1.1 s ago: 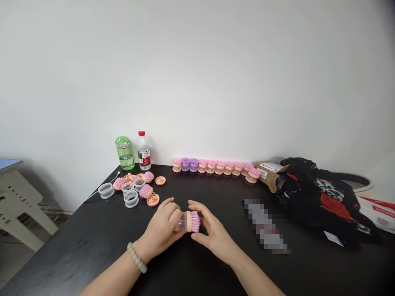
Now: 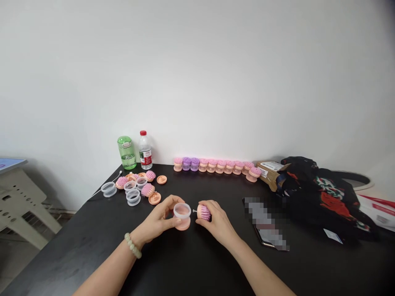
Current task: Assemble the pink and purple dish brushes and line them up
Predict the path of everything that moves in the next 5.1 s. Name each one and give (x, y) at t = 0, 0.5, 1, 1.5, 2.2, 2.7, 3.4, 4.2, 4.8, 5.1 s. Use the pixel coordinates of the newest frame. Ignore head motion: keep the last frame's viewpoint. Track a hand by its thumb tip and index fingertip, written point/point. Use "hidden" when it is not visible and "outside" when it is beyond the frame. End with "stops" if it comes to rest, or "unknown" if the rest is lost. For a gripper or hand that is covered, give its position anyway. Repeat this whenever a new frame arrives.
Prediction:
pink bristle brush head: (203, 213) (209, 200) (209, 200) (209, 200) (151, 205) (143, 211) (145, 210) (149, 210) stops
clear plastic brush body: (182, 213) (186, 216) (172, 204) (155, 224) (140, 219) (129, 215) stops
peach brush lid: (183, 224) (195, 218) (214, 204) (203, 200) (158, 192) (160, 205) hidden hidden (160, 202) (160, 202)
pink bristle brush head: (255, 171) (255, 171) (255, 171) (255, 171) (255, 171) (255, 171) (255, 171) (224, 190) (191, 210) (189, 210)
clear plastic brush body: (253, 175) (253, 175) (253, 175) (253, 175) (253, 175) (253, 175) hidden hidden (184, 216) (180, 214)
peach brush lid: (251, 178) (251, 178) (251, 178) (251, 178) (251, 178) (251, 178) hidden hidden (177, 217) (173, 215)
left hand: (185, 220)/(185, 206) (191, 228)/(188, 211) (173, 197)/(172, 208) (146, 225)/(165, 215) (150, 213)/(152, 202) (139, 217)/(150, 201) (168, 212)/(170, 200) (179, 215)/(178, 200) (181, 218)/(178, 213) (180, 219)/(177, 212)
right hand: (200, 219)/(198, 204) (188, 229)/(188, 209) (209, 209)/(212, 199) (200, 200)/(203, 196) (155, 191)/(161, 189) (161, 213)/(160, 198) (229, 175)/(231, 165) unknown

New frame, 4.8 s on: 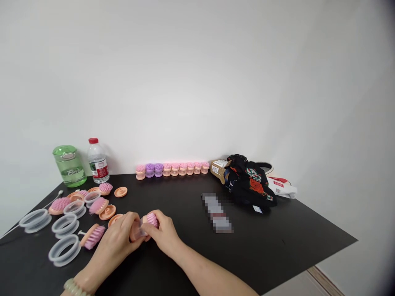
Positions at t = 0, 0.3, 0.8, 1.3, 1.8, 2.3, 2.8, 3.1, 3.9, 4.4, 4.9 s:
pink bristle brush head: (151, 220) (147, 221) (150, 225) (150, 226) (147, 240) (157, 219) (159, 215) (159, 210) stops
clear plastic brush body: (141, 229) (135, 229) (139, 230) (139, 231) (134, 245) (128, 223) (130, 218) (135, 226) (135, 229) (126, 222) (133, 235)
peach brush lid: (134, 232) (128, 232) (132, 234) (132, 235) (124, 251) (120, 234) (136, 225) (143, 229) (143, 233) (166, 205) (168, 218)
left hand: (141, 232)/(137, 227) (139, 234)/(135, 227) (138, 232)/(138, 228) (140, 235)/(139, 229) (137, 229)/(138, 231) (122, 212)/(134, 210) (130, 220)/(135, 204) (142, 231)/(139, 218) (146, 229)/(133, 232) (130, 219)/(129, 218) (130, 247)/(143, 224)
right hand: (140, 227)/(144, 219) (138, 243)/(141, 210) (141, 242)/(143, 212) (141, 243)/(144, 218) (134, 263)/(138, 237) (150, 231)/(152, 212) (153, 226)/(154, 205) (135, 248)/(141, 221) (134, 248)/(140, 221) (162, 212)/(165, 200) (171, 226)/(165, 213)

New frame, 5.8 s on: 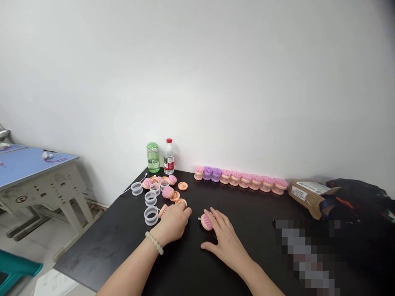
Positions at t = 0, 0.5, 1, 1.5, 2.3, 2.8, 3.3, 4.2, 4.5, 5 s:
pink bristle brush head: (207, 221) (188, 213) (180, 200) stops
peach brush lid: (199, 215) (181, 203) (187, 205) (174, 195) stops
pink bristle brush head: (267, 181) (267, 181) (267, 181) (258, 190) (241, 207) (213, 227) (215, 228) (213, 226) (215, 227) (224, 222)
clear plastic brush body: (266, 186) (266, 186) (266, 186) (257, 195) (239, 213) (201, 226) (202, 226) (200, 225) (201, 225) (199, 213)
peach brush lid: (265, 189) (265, 189) (265, 189) (256, 199) (238, 219) (219, 222) (195, 225) (194, 225) (195, 225) (194, 220)
left hand: (180, 220)/(189, 216) (168, 207)/(177, 201) (168, 203)/(179, 194) (189, 217)/(203, 211) (202, 235)/(207, 218) (208, 236)/(206, 224) (208, 235)/(204, 226) (205, 233)/(203, 223) (207, 236)/(204, 226) (207, 221)/(203, 209)
right hand: (205, 243)/(204, 211) (187, 228)/(186, 203) (182, 208)/(182, 189) (256, 180)/(259, 171) (236, 209)/(238, 201) (208, 234)/(210, 216) (200, 247)/(207, 214) (205, 240)/(208, 213) (204, 237)/(207, 220) (217, 229)/(219, 213)

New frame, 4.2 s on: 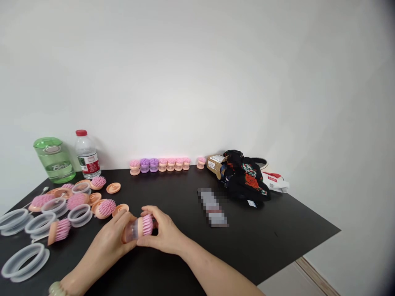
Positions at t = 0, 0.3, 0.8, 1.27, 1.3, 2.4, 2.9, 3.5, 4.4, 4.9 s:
pink bristle brush head: (145, 225) (146, 226) (158, 214) (146, 218) (146, 218) (146, 218) (146, 218) (116, 220) (86, 220) (81, 219)
clear plastic brush body: (131, 230) (132, 231) (126, 221) (131, 221) (131, 222) (127, 222) (120, 226) (102, 236) (70, 253) (70, 253)
peach brush lid: (125, 234) (125, 235) (119, 231) (138, 229) (139, 229) (161, 205) (163, 209) (117, 213) (110, 206) (110, 206)
pink bristle brush head: (186, 160) (186, 160) (186, 160) (186, 160) (186, 160) (186, 160) (186, 160) (186, 160) (185, 161) (186, 168)
clear plastic brush body: (186, 164) (186, 164) (186, 164) (186, 164) (186, 164) (186, 164) (186, 164) (186, 164) (185, 170) (185, 173)
peach brush lid: (186, 168) (186, 168) (186, 168) (186, 168) (186, 168) (186, 168) (186, 168) (186, 168) (185, 173) (185, 177)
left hand: (139, 236)/(136, 225) (141, 238)/(137, 228) (134, 225)/(134, 212) (136, 225)/(137, 209) (136, 226)/(137, 209) (131, 215)/(129, 215) (128, 232)/(134, 209) (111, 235)/(109, 225) (122, 230)/(127, 216) (113, 222)/(119, 219)
right hand: (137, 246)/(140, 213) (136, 243)/(139, 221) (152, 224)/(154, 206) (134, 248)/(139, 215) (133, 248)/(138, 216) (158, 213)/(162, 203) (164, 226)/(161, 201) (131, 223)/(126, 208) (180, 163)/(182, 158) (182, 167)/(184, 164)

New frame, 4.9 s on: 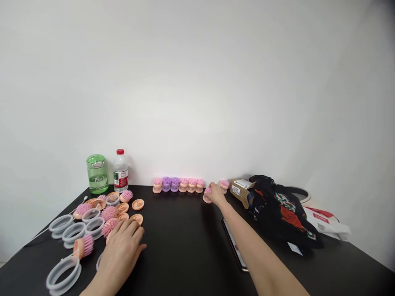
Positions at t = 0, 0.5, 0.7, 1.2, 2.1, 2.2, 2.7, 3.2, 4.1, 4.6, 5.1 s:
pink bristle brush head: (209, 191) (173, 244) (174, 250) (173, 253) (182, 268) (188, 248) (180, 233) (180, 233) (180, 233) (155, 225) (141, 206)
clear plastic brush body: (207, 196) (161, 251) (163, 256) (161, 258) (162, 273) (160, 266) (159, 249) (165, 257) (153, 254) (149, 243) (140, 228)
peach brush lid: (207, 200) hidden hidden hidden (150, 287) (150, 279) (167, 253) (173, 259) (192, 242) (163, 231) (148, 216)
left hand: (138, 240)/(143, 238) (166, 262)/(163, 244) (162, 259)/(164, 255) (159, 263)/(161, 255) (163, 263)/(166, 260) (161, 255)/(167, 256) (165, 260)/(166, 234) (167, 244)/(163, 261) (149, 269)/(163, 234) (141, 254)/(153, 230) (129, 244)/(147, 218)
right hand: (204, 188)/(206, 185) (168, 249)/(171, 230) (167, 261)/(168, 243) (173, 264)/(169, 242) (178, 272)/(174, 259) (183, 259)/(180, 242) (176, 255)/(178, 231) (172, 266)/(170, 252) (189, 252)/(184, 229) (158, 233)/(155, 218) (150, 213)/(148, 201)

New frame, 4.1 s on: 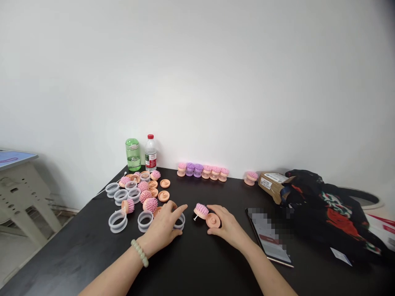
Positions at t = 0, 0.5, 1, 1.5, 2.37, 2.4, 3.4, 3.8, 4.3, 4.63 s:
pink bristle brush head: (201, 211) (180, 200) (167, 184) stops
clear plastic brush body: (179, 221) (175, 213) (168, 200) stops
peach brush lid: (213, 220) (187, 207) (173, 193) stops
pink bristle brush head: (224, 171) (224, 171) (224, 171) (224, 171) (193, 214) (192, 214) (195, 218) (195, 219) (198, 229) (209, 214)
clear plastic brush body: (223, 175) (223, 175) (223, 175) (223, 175) (183, 217) (183, 217) (183, 220) (183, 221) (183, 224) (189, 240)
peach brush lid: (222, 178) (222, 178) (222, 178) (222, 178) hidden hidden hidden hidden (178, 224) (179, 249)
left hand: (175, 232)/(187, 208) (169, 220)/(178, 204) (159, 210)/(173, 194) (170, 216)/(185, 202) (189, 225)/(185, 211) (188, 225)/(185, 212) (185, 223)/(183, 220) (185, 224)/(182, 221) (186, 231)/(183, 220) (185, 237)/(191, 226)
right hand: (210, 228)/(206, 208) (182, 208)/(179, 195) (175, 191)/(174, 181) (219, 174)/(221, 167) (184, 226)/(188, 206) (184, 226)/(188, 207) (185, 234)/(188, 207) (183, 237)/(187, 208) (191, 233)/(186, 224) (196, 226)/(197, 205)

